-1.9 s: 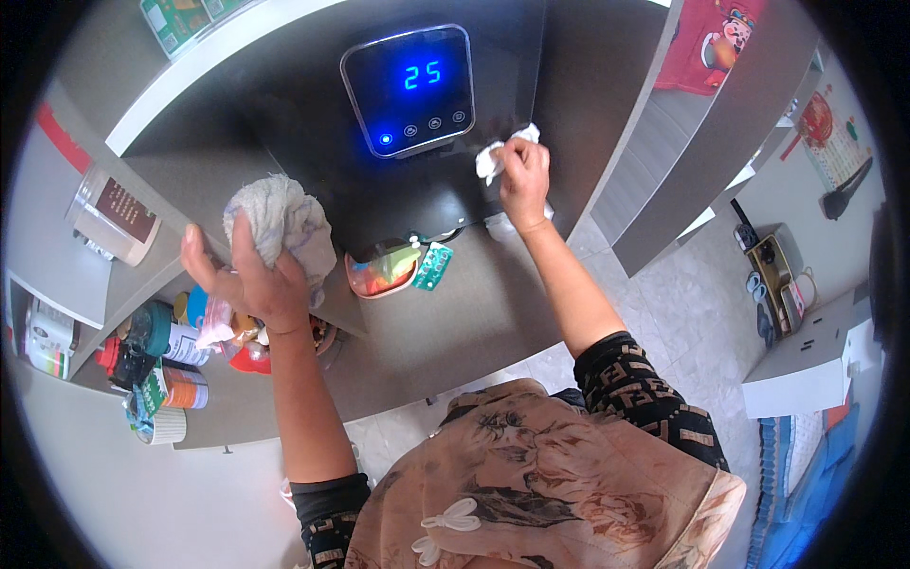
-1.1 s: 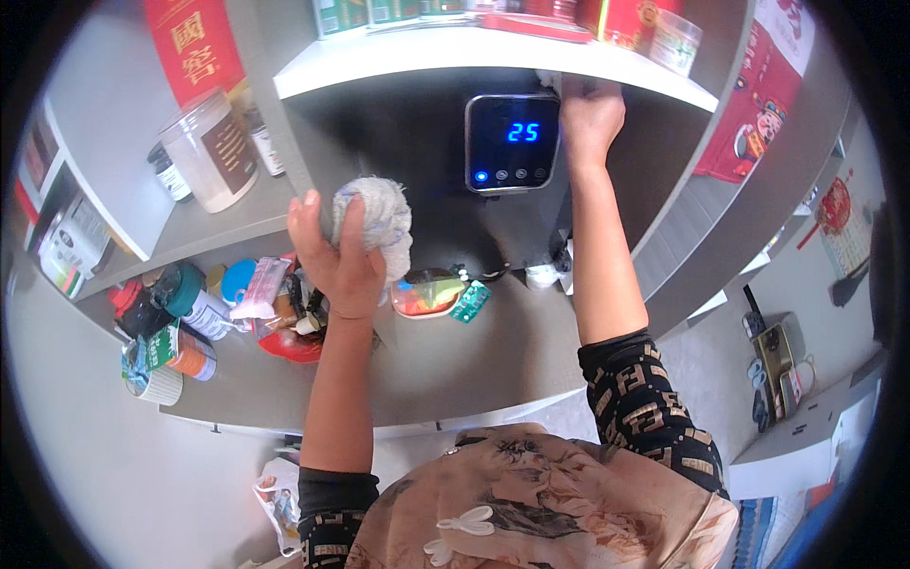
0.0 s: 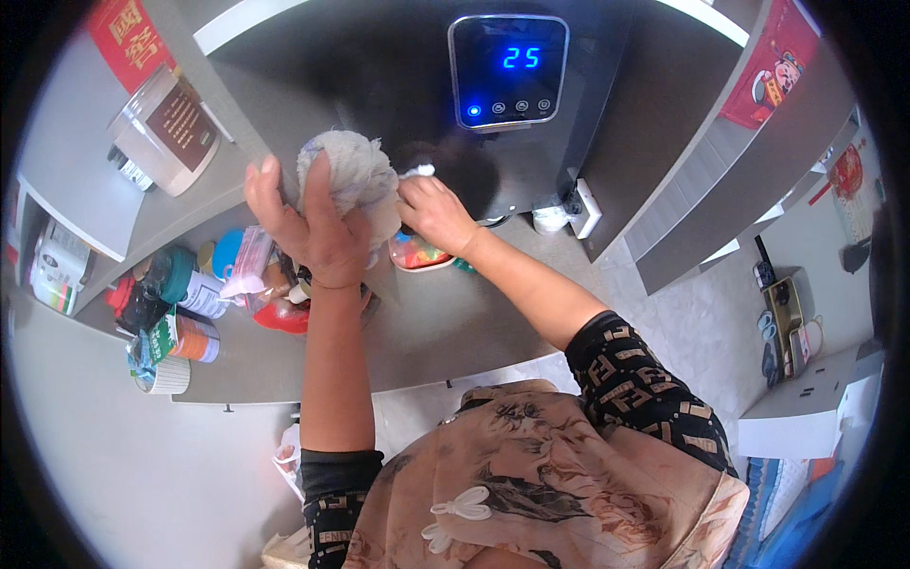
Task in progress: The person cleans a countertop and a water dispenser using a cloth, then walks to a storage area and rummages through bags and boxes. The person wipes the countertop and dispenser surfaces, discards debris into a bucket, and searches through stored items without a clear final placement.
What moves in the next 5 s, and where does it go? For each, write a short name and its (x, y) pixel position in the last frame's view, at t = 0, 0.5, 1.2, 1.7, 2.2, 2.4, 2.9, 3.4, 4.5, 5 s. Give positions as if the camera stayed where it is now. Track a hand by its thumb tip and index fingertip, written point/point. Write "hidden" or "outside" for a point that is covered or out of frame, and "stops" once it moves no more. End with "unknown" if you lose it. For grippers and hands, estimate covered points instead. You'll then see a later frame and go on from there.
off-white cleaning cloth: (350, 182) (353, 185) (350, 185) (353, 183) (348, 181) (351, 181) (351, 180) (351, 182) (355, 175) (448, 321)
crumpled white tissue: (418, 174) (496, 158) (558, 121) (560, 151) (577, 180) (581, 184) hidden hidden (561, 271) (561, 271)
green pill blister pack: (465, 263) (465, 263) (465, 263) (465, 263) (465, 263) (465, 263) (465, 263) (465, 263) (475, 251) (492, 270)
left hand: (331, 188)/(324, 155) (326, 191)/(321, 160) (330, 187)/(313, 156) (328, 172)/(314, 154) (327, 174)/(314, 152) (331, 172)/(316, 153) (334, 176)/(320, 152) (329, 187)/(322, 148) (340, 176)/(333, 146) (455, 323)/(441, 293)
right hand: (406, 215)/(395, 197) (513, 172)/(502, 147) (574, 119)/(559, 93) (574, 168)/(565, 147) (581, 194)/(583, 183) (580, 201)/(583, 187) (581, 184)/(582, 180) (585, 194)/(587, 190) (493, 268)/(485, 252) (515, 269)/(509, 264)

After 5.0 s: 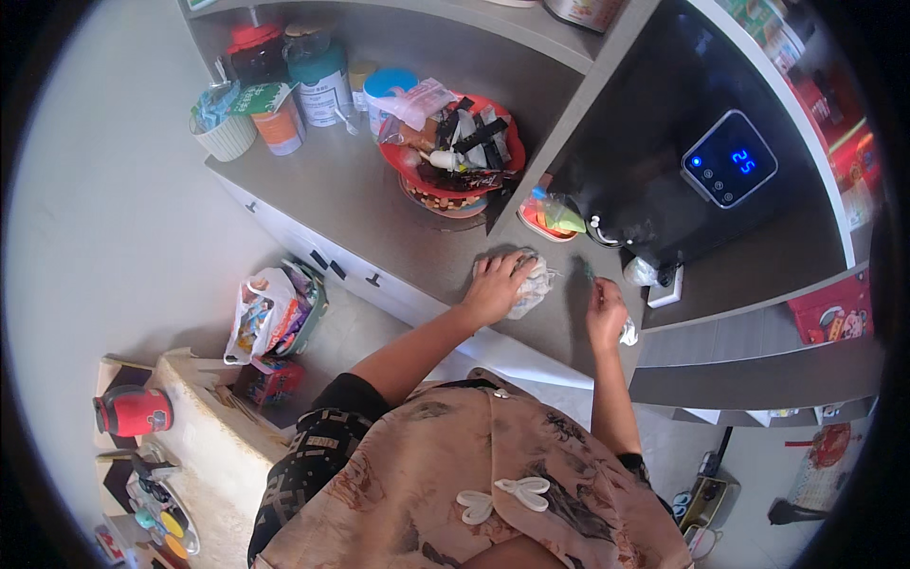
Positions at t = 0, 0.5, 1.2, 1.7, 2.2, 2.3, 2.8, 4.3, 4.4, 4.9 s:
off-white cleaning cloth: (523, 282) (503, 284) (503, 284) (503, 284) (503, 284) (503, 284) (505, 268) (598, 317) (561, 326) (561, 326)
green pill blister pack: (587, 272) (509, 149) (496, 149) (496, 149) (496, 149) (496, 149) (496, 149) hidden hidden hidden
left hand: (526, 288)/(537, 256) (452, 291)/(456, 276) (359, 307)/(360, 304) (343, 329)/(344, 327) (338, 344)/(339, 342) (341, 344)/(342, 343) (384, 388)/(383, 385) outside outside (525, 561)/(526, 556)
right hand: (596, 286)/(596, 279) (520, 201)/(515, 184) (498, 198)/(503, 184) (448, 158)/(454, 149) (482, 187)/(483, 178) (495, 241)/(500, 228) (487, 298)/(475, 281) (600, 334)/(579, 326) (555, 332)/(540, 318) outside

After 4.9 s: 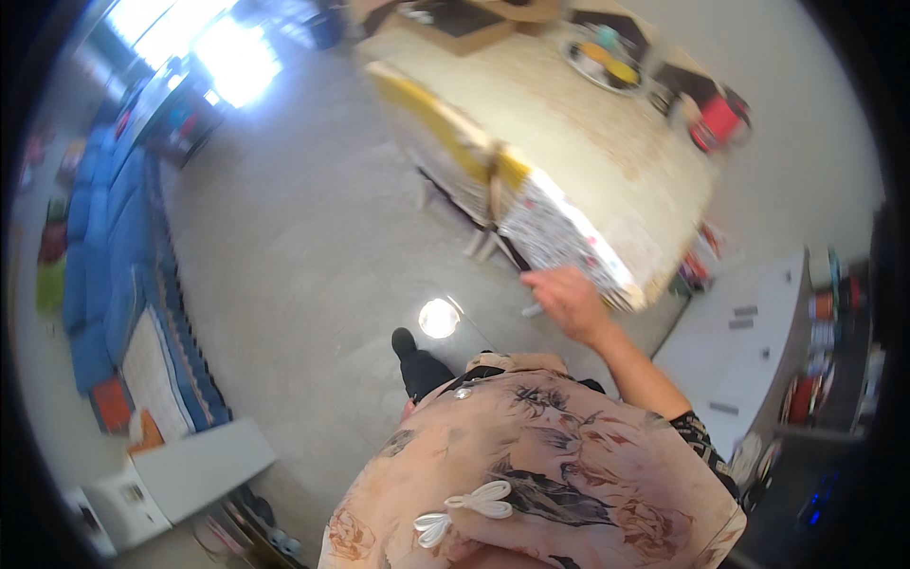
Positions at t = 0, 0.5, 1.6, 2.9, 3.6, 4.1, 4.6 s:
left hand: (409, 410)/(409, 411) (311, 347)/(313, 350) (236, 203)/(235, 213) (321, 17)/(320, 19) outside/(382, 3) outside outside
right hand: (540, 296)/(532, 282) (400, 297)/(404, 293) (320, 92)/(328, 91) (423, 54)/(424, 59) (487, 2)/(489, 5) outside outside/(531, 2)

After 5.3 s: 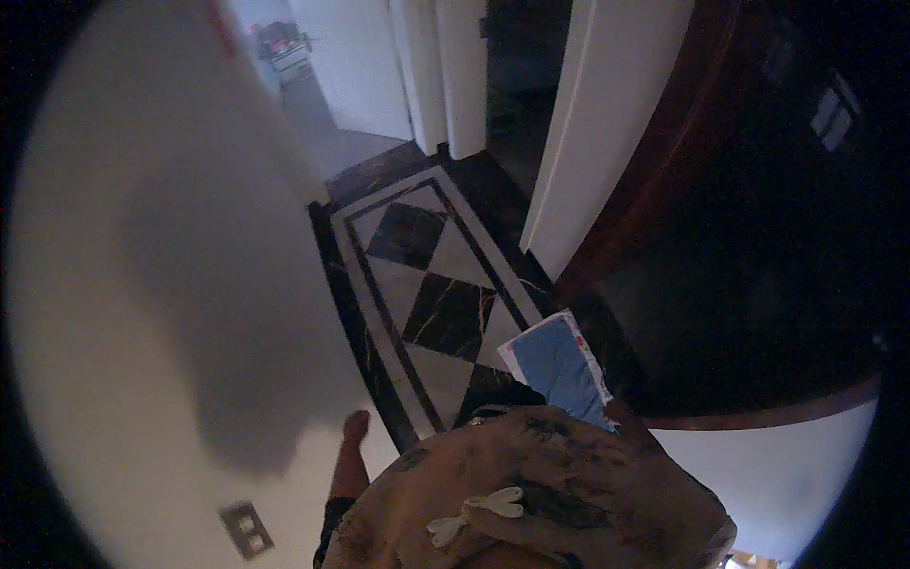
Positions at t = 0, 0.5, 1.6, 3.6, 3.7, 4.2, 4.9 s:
left hand: (368, 415)/(368, 417) (389, 343)/(388, 345) (445, 3)/outside (477, 52)/(464, 47) (498, 78)/(488, 79) (543, 78)/(540, 82) (569, 50)/(568, 53)
right hand: (600, 415)/(602, 413) (568, 294)/(571, 295) (534, 182)/(536, 184) (549, 60)/(551, 67) (589, 77)/(591, 83) (618, 87)/(619, 93) (633, 76)/(634, 82)

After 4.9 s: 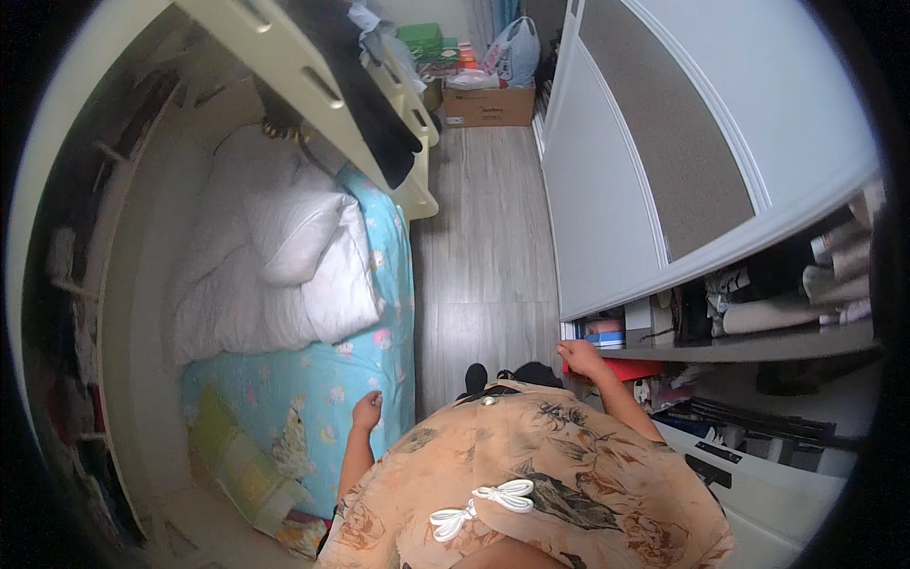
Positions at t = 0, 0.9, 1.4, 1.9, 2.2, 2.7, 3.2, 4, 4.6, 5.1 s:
left hand: (382, 398)/(380, 393) (427, 190)/(430, 186) (394, 41)/(378, 35) (381, 53)/(358, 61) (384, 59)/(363, 60) (392, 63)/(379, 59) (392, 20)/(389, 14) outside outside outside
right hand: (558, 352)/(561, 352) (539, 179)/(546, 185) (555, 155)/(562, 165) (536, 90)/(543, 93) (506, 70)/(510, 72) (465, 66)/(469, 67) (400, 45)/(401, 48) (343, 40)/(339, 42) (295, 54)/(295, 49) (295, 52)/(293, 46)

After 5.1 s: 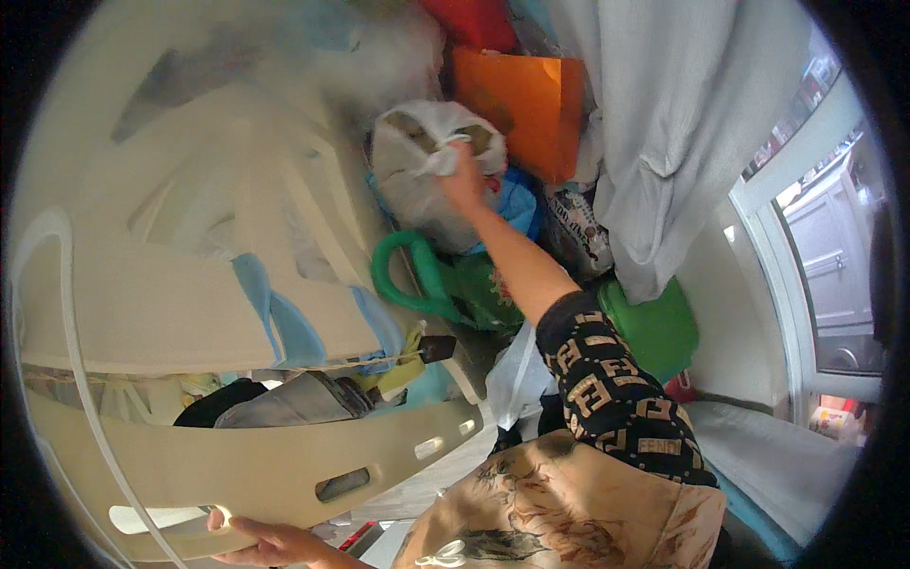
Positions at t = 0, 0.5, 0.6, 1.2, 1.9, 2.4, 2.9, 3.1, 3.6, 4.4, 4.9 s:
filled translucent grey plastic bag: (434, 168) (450, 166) (444, 164) outside (511, 27) (534, 44) stops
orange paper bag: (526, 111) (526, 111) (526, 111) (526, 111) (526, 111) (526, 111) (526, 111) (526, 111) (522, 123) (495, 114) (510, 119)
left hand: (235, 517)/(204, 532) (243, 505)/(217, 532) (247, 519)/(220, 540) (249, 520)/(227, 538) (232, 551)/outside (244, 561)/outside (230, 553)/outside (236, 548)/(210, 564) (229, 550)/(213, 564) (229, 529)/(207, 547) (250, 545)/(236, 566)
right hand: (432, 174)/(451, 145) (454, 169)/(483, 151) (448, 165)/(466, 153) outside (543, 23)/(548, 10) (467, 245)/(469, 220) (415, 214)/(417, 203) (492, 169)/(507, 154) (535, 145)/(565, 135) (466, 139)/(498, 115) (526, 144)/(557, 128)

